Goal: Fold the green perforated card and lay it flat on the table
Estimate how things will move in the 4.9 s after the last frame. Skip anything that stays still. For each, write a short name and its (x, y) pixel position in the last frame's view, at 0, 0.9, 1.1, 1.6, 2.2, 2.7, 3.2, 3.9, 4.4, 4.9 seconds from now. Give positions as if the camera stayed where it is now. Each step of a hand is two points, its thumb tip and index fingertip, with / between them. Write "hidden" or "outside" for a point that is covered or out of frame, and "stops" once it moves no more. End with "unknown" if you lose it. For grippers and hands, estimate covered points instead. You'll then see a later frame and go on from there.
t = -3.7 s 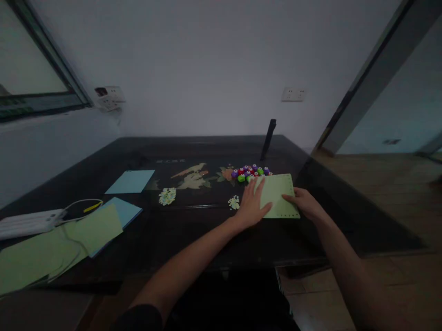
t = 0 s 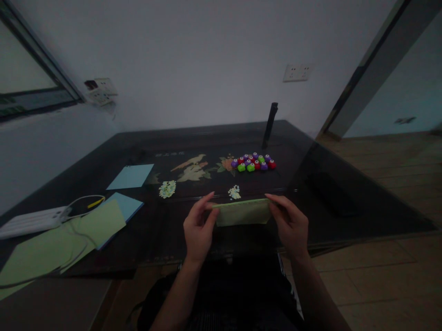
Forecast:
stack of green perforated cards: (241, 212) (243, 210) (242, 209) (239, 209) (227, 203) (201, 197) (205, 198) stops
left hand: (216, 208)/(211, 194) (225, 211)/(223, 205) (221, 212)/(221, 208) (219, 214)/(217, 209) (210, 209)/(210, 205) (185, 199)/(185, 193) (190, 199)/(190, 189) (190, 200)/(188, 193) (190, 197)/(188, 189) (243, 167)/(244, 161)
right hand: (271, 206)/(265, 197) (259, 210)/(260, 195) (257, 211)/(257, 201) (254, 214)/(252, 206) (246, 213)/(244, 210) (252, 214)/(250, 214) (223, 218)/(218, 214) (223, 214)/(218, 214) (225, 214)/(220, 208) (260, 168)/(261, 152)

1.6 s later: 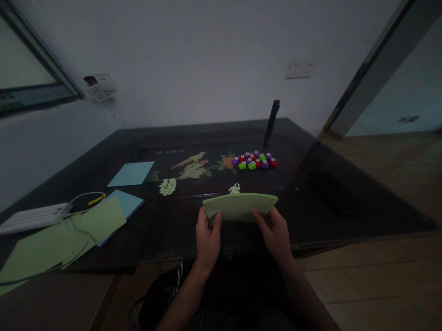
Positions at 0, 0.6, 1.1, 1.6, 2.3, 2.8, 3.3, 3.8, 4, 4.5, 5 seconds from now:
stack of green perforated cards: (240, 208) (228, 201) (201, 195) (206, 196) stops
bunch of small colorful craft punches: (255, 161) (255, 161) (255, 161) (255, 161) (255, 161) (255, 161) (256, 160) (254, 158) (248, 160) (226, 163) (207, 166)
left hand: (220, 212)/(218, 207) (211, 208)/(210, 203) (186, 196)/(185, 191) (191, 197)/(190, 186) (190, 198)/(188, 191) (191, 195)/(188, 187) (243, 165)/(245, 159) (255, 158)/(252, 154) (248, 158)/(246, 157) (225, 160)/(224, 159) (206, 161)/(206, 159)
right hand: (254, 213)/(253, 205) (246, 212)/(245, 209) (252, 213)/(251, 212) (224, 216)/(219, 213) (223, 212)/(218, 212) (226, 213)/(220, 207) (261, 166)/(262, 150) (256, 153)/(254, 152) (248, 154)/(247, 152) (229, 156)/(228, 157) (210, 160)/(207, 160)

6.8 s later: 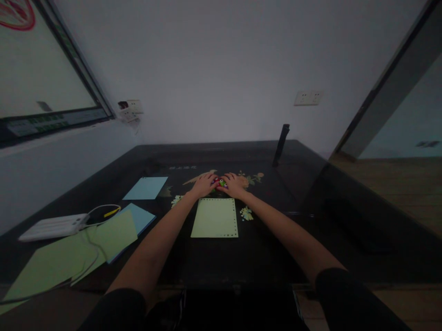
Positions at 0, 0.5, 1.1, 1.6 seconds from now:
left hand: (218, 183)/(218, 179) (219, 183)/(219, 177) (220, 183)/(221, 173) (248, 276)/(240, 276)
right hand: (218, 188)/(220, 178) (226, 185)/(228, 177) (233, 188)/(232, 178) (254, 263)/(262, 271)

